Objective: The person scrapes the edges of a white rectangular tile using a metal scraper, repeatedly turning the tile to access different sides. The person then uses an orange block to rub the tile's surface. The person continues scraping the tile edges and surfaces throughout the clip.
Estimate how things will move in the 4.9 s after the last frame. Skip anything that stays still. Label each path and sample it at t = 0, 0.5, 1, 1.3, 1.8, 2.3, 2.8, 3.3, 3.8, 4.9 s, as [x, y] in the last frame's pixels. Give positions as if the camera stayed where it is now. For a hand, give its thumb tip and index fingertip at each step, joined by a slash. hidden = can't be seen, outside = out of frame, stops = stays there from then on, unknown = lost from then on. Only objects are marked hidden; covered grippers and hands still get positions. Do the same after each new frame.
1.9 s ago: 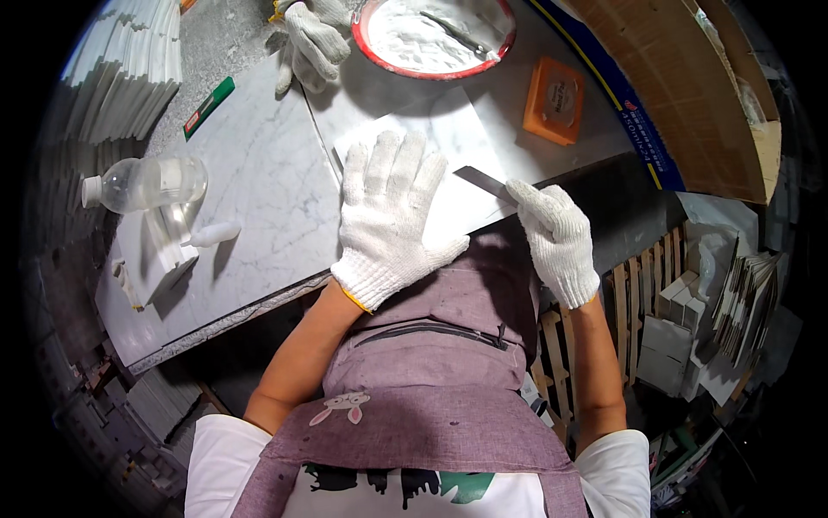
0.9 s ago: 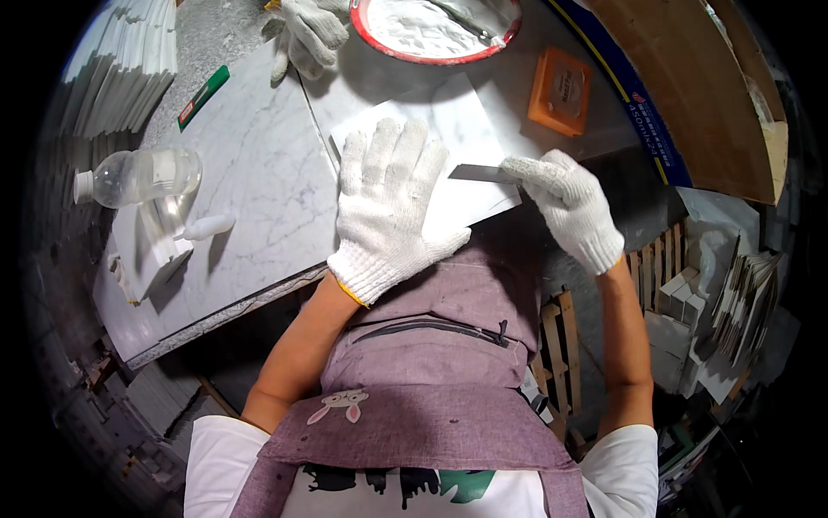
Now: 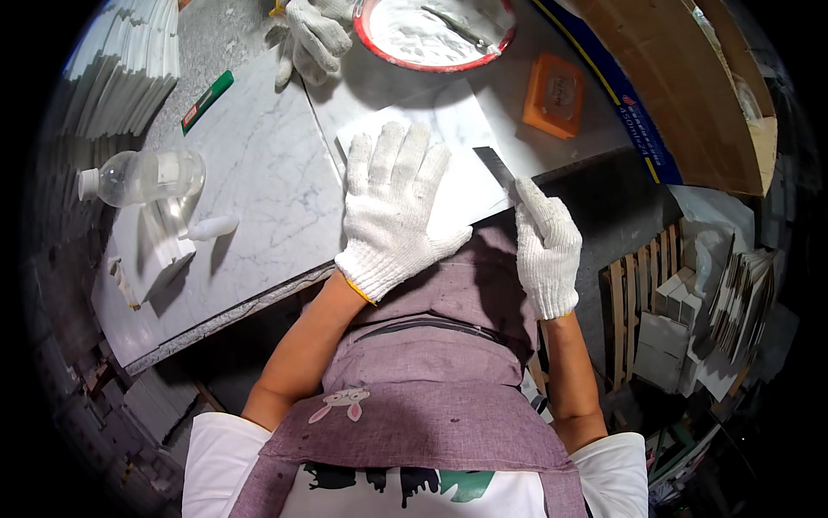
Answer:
thin metal scraper blade: [497, 171] [502, 167] [498, 163] [486, 174] [481, 183] [486, 159] [480, 166] [530, 244] [525, 266] [561, 264]
right hand: [523, 211]/[522, 182] [518, 214]/[523, 184] [533, 192]/[524, 171] [529, 188]/[515, 167] [527, 201]/[510, 180] [529, 184]/[511, 165] [522, 187]/[507, 169] [542, 271]/[550, 229] [524, 291]/[521, 278] [552, 289]/[544, 267]

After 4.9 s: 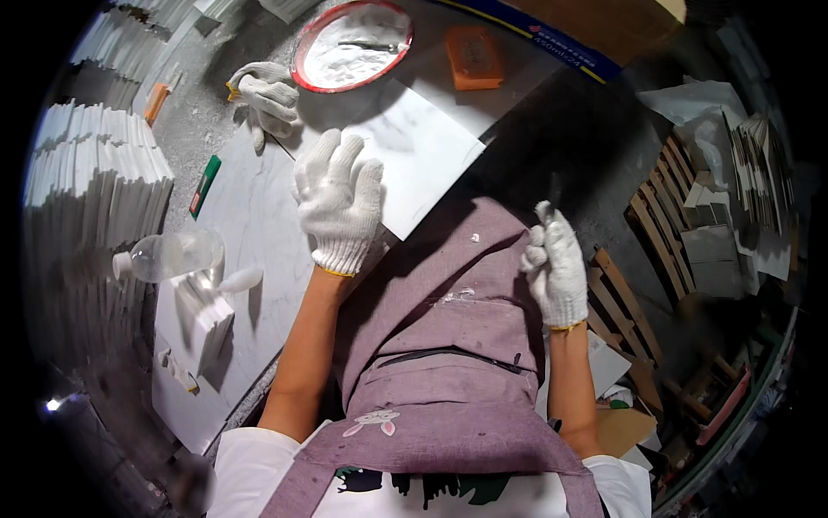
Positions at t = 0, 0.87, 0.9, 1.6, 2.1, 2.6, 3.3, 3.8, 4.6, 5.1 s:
white square marble tile: [404, 158] [408, 167] [408, 167] [399, 164] [399, 166] [399, 166] [400, 170] [403, 176] stops
thin metal scraper blade: [554, 194] [549, 212] [549, 199] [485, 135] [469, 167] [502, 168] [509, 155] [460, 155] [460, 154] [463, 165]
left hand: [379, 175]/[363, 148] [456, 225]/[441, 213] [446, 202]/[431, 183] [440, 133]/[433, 112] [486, 185]/[483, 197] [486, 272]/[479, 266] [426, 144]/[424, 128] [423, 131]/[429, 112] stops
right hand: [556, 220]/[541, 206] [553, 248]/[550, 223] [554, 237]/[551, 210] [521, 157]/[513, 139] [499, 206]/[499, 169] [525, 203]/[525, 174] [525, 184]/[518, 154] [493, 154]/[477, 141] [497, 160]/[480, 144] [502, 175]/[484, 153]

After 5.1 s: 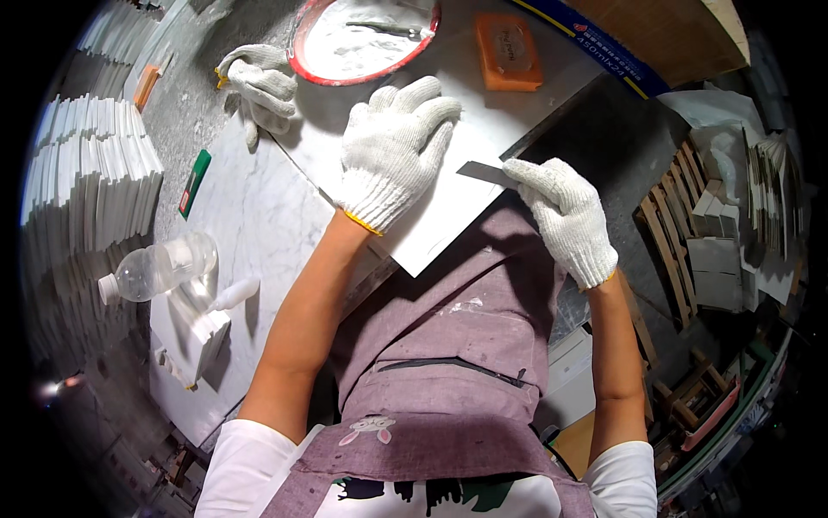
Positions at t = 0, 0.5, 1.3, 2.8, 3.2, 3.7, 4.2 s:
white square marble tile: [419, 177] [420, 174] [420, 172] [419, 172] [427, 188] stops
thin metal scraper blade: [488, 174] [487, 165] [478, 187] [553, 217] [535, 198] [519, 183] [520, 184]
left hand: [447, 127]/[452, 113] [448, 124]/[452, 111] [448, 125]/[452, 112] [449, 123]/[448, 110] [457, 133]/[451, 115] [479, 151]/[478, 137] [483, 150]/[480, 139]
right hand: [530, 189]/[512, 163] [526, 191]/[511, 163] [523, 200]/[503, 176] [534, 245]/[526, 239] [517, 223]/[512, 231] [502, 213]/[526, 184] [501, 213]/[524, 182]

